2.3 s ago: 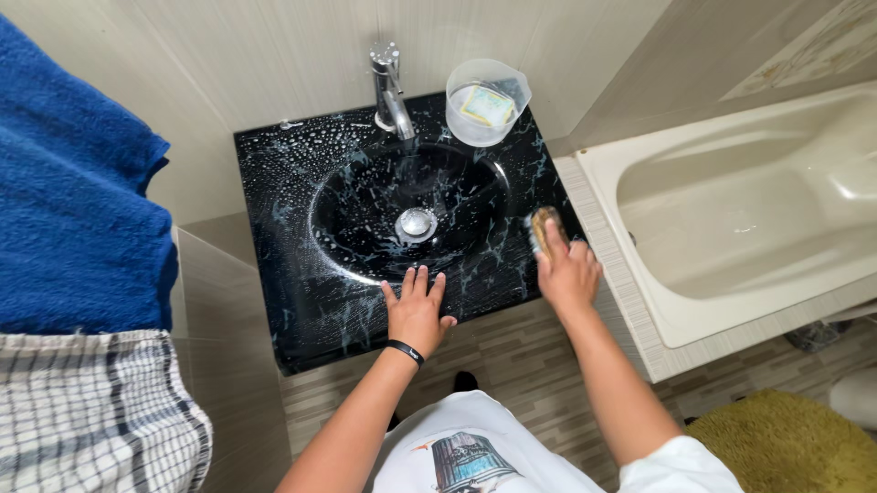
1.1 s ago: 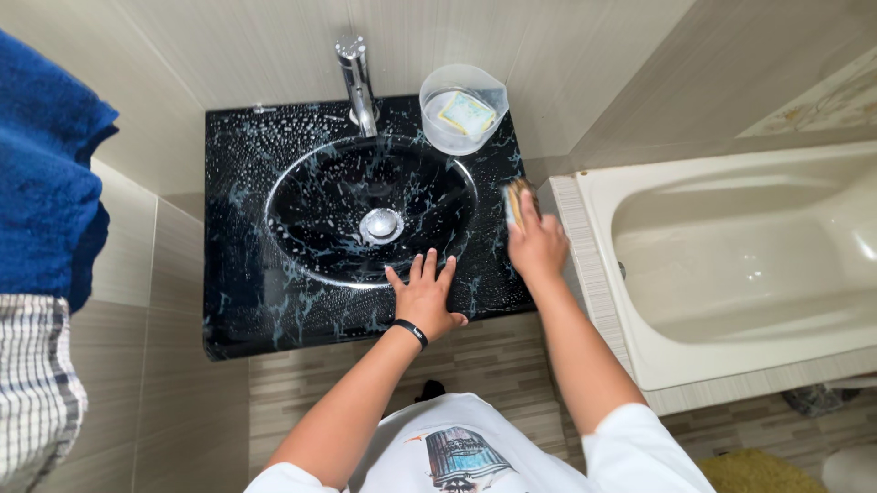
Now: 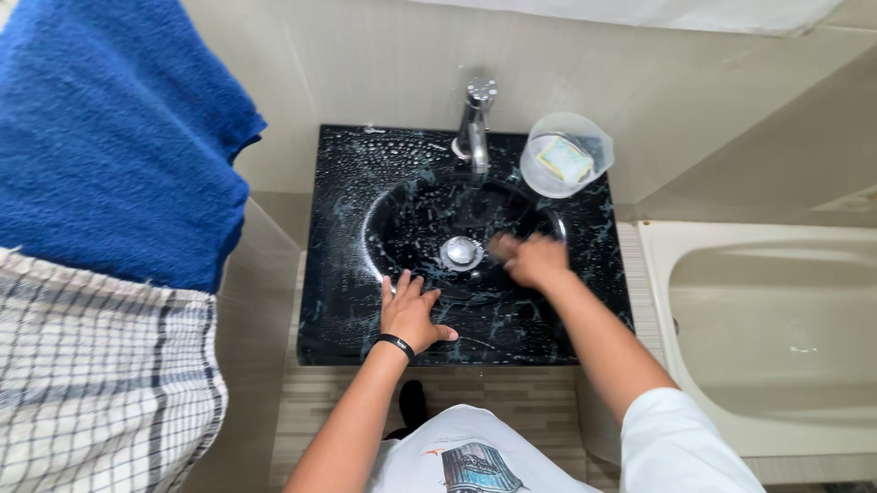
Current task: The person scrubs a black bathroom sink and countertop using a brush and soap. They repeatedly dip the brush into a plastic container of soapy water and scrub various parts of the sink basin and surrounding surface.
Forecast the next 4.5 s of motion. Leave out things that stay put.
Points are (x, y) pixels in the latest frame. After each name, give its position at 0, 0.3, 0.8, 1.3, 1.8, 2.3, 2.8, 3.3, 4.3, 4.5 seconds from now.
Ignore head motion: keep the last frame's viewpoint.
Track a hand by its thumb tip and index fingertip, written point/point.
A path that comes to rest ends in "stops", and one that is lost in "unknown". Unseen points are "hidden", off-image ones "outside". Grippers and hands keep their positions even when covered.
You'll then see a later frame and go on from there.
wooden scrub brush with white bristles: (508, 251) (499, 246) (439, 248) (486, 193) (422, 208) (422, 257) (475, 232) (459, 216) (531, 228) (525, 255)
left hand: (455, 339)/(435, 290) (437, 324)/(411, 268) (434, 319)/(408, 267) (432, 308)/(402, 258) (423, 301)/(387, 246) (426, 297)/(387, 240) (428, 294)/(394, 248) (428, 291)/(395, 250) (430, 295)/(404, 273) (432, 292)/(413, 277)
right hand: (509, 264)/(504, 239) (502, 263)/(501, 238) (451, 274)/(436, 242) (478, 218)/(492, 171) (433, 233)/(431, 181) (431, 277)/(412, 228) (490, 254)/(477, 220) (478, 240)/(460, 208) (531, 249)/(535, 223) (535, 266)/(536, 241)

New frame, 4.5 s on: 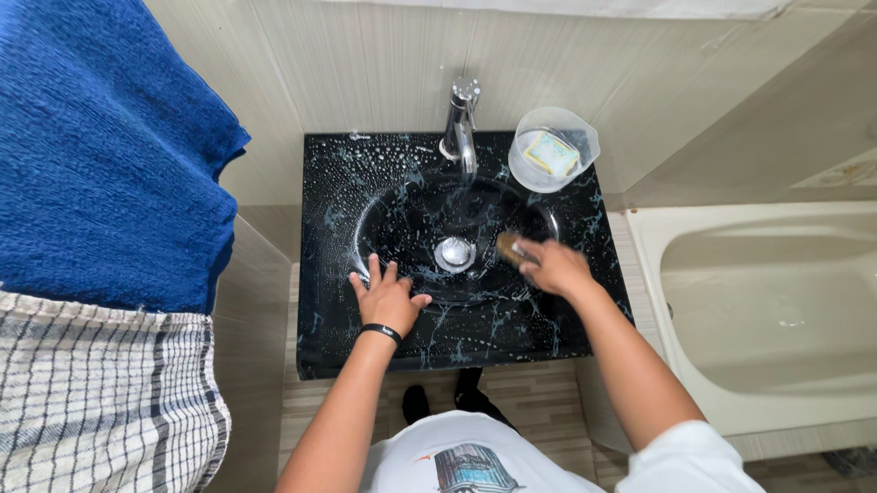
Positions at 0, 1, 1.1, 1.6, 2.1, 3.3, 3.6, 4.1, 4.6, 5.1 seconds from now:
wooden scrub brush with white bristles: (517, 251) (590, 240) (573, 242) (570, 218) (580, 198) (561, 133) (525, 173) (504, 154) (484, 158) (484, 138)
clear plastic container with sponge: (552, 149) (552, 149) (552, 149) (548, 146) (539, 155) (367, 157) (371, 150) stops
left hand: (428, 296)/(408, 283) (500, 304)/(486, 288) (507, 278)/(491, 265) (536, 162)/(493, 174) (513, 180)/(489, 173) (364, 185)/(353, 190) (376, 185)/(348, 191) (435, 191)/(438, 183) (435, 184)/(453, 180) (468, 145)/(455, 130)
right hand: (527, 261)/(526, 235) (583, 263)/(598, 232) (570, 266)/(580, 236) (570, 244)/(574, 212) (580, 221)/(584, 188) (563, 156)/(562, 127) (541, 200)/(527, 176) (520, 180)/(506, 153) (509, 179)/(485, 158) (501, 165)/(487, 136)

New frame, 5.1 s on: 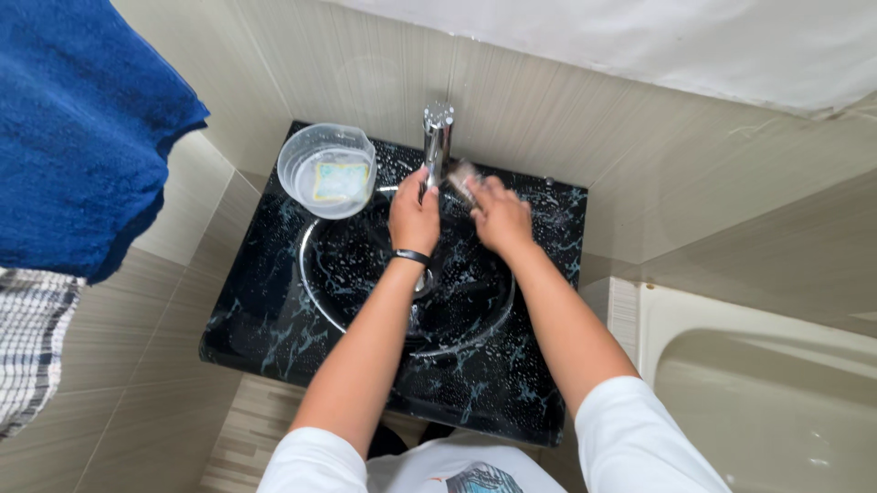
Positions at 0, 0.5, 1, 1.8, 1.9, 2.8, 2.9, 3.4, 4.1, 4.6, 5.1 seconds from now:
wooden scrub brush with white bristles: (466, 182) (470, 166) (553, 194) (569, 227) (565, 245) (570, 274) (565, 286) (545, 355) (535, 392) (523, 389) (521, 360)
left hand: (433, 188)/(424, 168) (435, 191)/(427, 170) (434, 189)/(428, 168) (515, 338)/(513, 287) (517, 339)/(515, 284) (514, 343)/(518, 278) (509, 346)/(515, 280) (471, 369)/(488, 306) (420, 395)/(435, 334) (402, 404)/(418, 342) (396, 409)/(419, 353)
right hand: (477, 215)/(469, 181) (476, 200)/(473, 163) (557, 222)/(560, 186) (564, 258)/(578, 222) (563, 270)/(579, 233) (565, 287)/(590, 261) (560, 302)/(585, 274) (537, 384)/(558, 350) (524, 424)/(547, 392) (516, 418)/(532, 388) (515, 392)/(530, 359)

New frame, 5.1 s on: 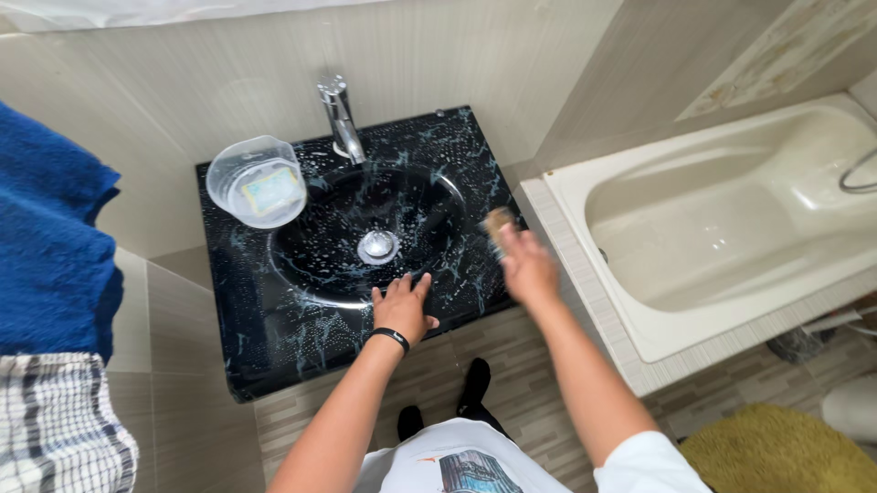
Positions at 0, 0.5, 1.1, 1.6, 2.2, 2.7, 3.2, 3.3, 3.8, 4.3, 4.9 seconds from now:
wooden scrub brush with white bristles: (500, 231) (424, 260) (456, 301) (507, 309) (500, 321) (514, 318) (434, 296) (445, 279) (413, 295) (418, 282) (463, 258)
right hand: (510, 257)/(506, 225) (442, 287)/(430, 254) (468, 332)/(463, 297) (495, 317)/(529, 307) (502, 312)/(497, 309) (514, 312)/(518, 306) (438, 323)/(444, 282) (448, 309)/(455, 269) (422, 321)/(420, 281) (422, 310)/(424, 268) (459, 284)/(468, 248)

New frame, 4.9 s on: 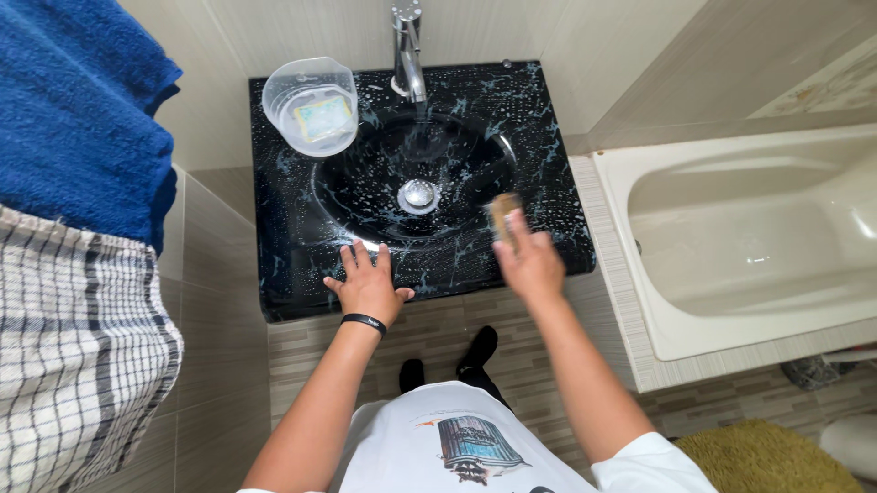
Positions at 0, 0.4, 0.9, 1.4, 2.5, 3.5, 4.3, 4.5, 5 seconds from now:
wooden scrub brush with white bristles: (507, 222) (511, 225) (455, 259) (499, 235) (398, 264) (336, 195) (286, 212) (305, 242) (294, 257)
left hand: (412, 296)/(381, 245) (424, 300)/(411, 251) (440, 299)/(430, 252) (425, 282)/(397, 253) (369, 297)/(335, 270) (344, 300)/(326, 267) (343, 299)/(325, 262) (341, 301)/(321, 269) (293, 307)/(269, 283)
right hand: (498, 247)/(515, 213) (511, 246)/(522, 213) (457, 286)/(462, 248) (511, 258)/(507, 225) (421, 283)/(401, 257) (358, 217)/(338, 183) (314, 226)/(284, 205) (338, 256)/(308, 230) (331, 278)/(299, 251)

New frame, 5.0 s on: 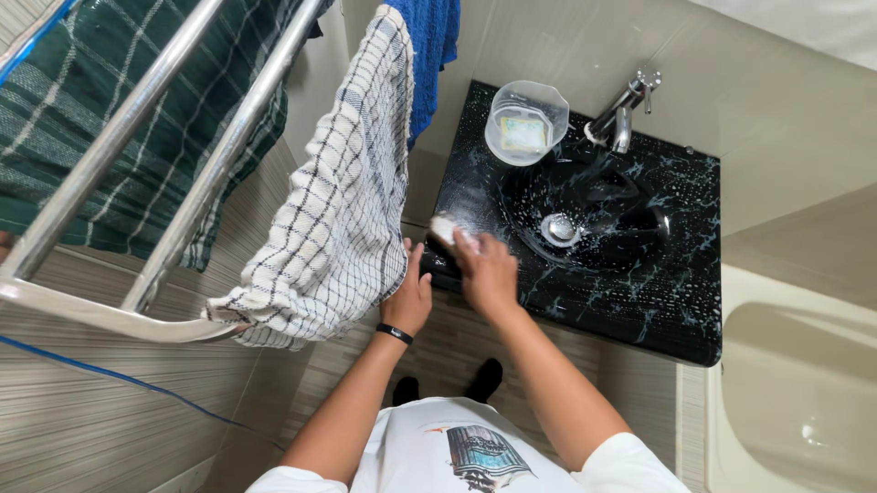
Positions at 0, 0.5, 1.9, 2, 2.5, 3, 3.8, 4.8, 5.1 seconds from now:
wooden scrub brush with white bristles: (449, 236) (453, 284) (553, 304) (533, 290) (537, 231) (530, 233) (542, 235) (532, 213) (567, 199)
left hand: (427, 276)/(419, 247) (405, 279)/(398, 268) (466, 295)/(464, 254) (470, 295)/(467, 250) (472, 299)/(463, 239) (477, 297)/(487, 236) (513, 262)/(506, 210) (510, 243)/(502, 190) (513, 241)/(503, 188)
right hand: (468, 268)/(458, 233) (480, 317)/(457, 286) (565, 340)/(560, 307) (543, 321)/(542, 288) (549, 258)/(549, 225) (532, 263)/(538, 232) (542, 251)/(541, 224) (541, 238)/(535, 202) (579, 225)/(569, 196)

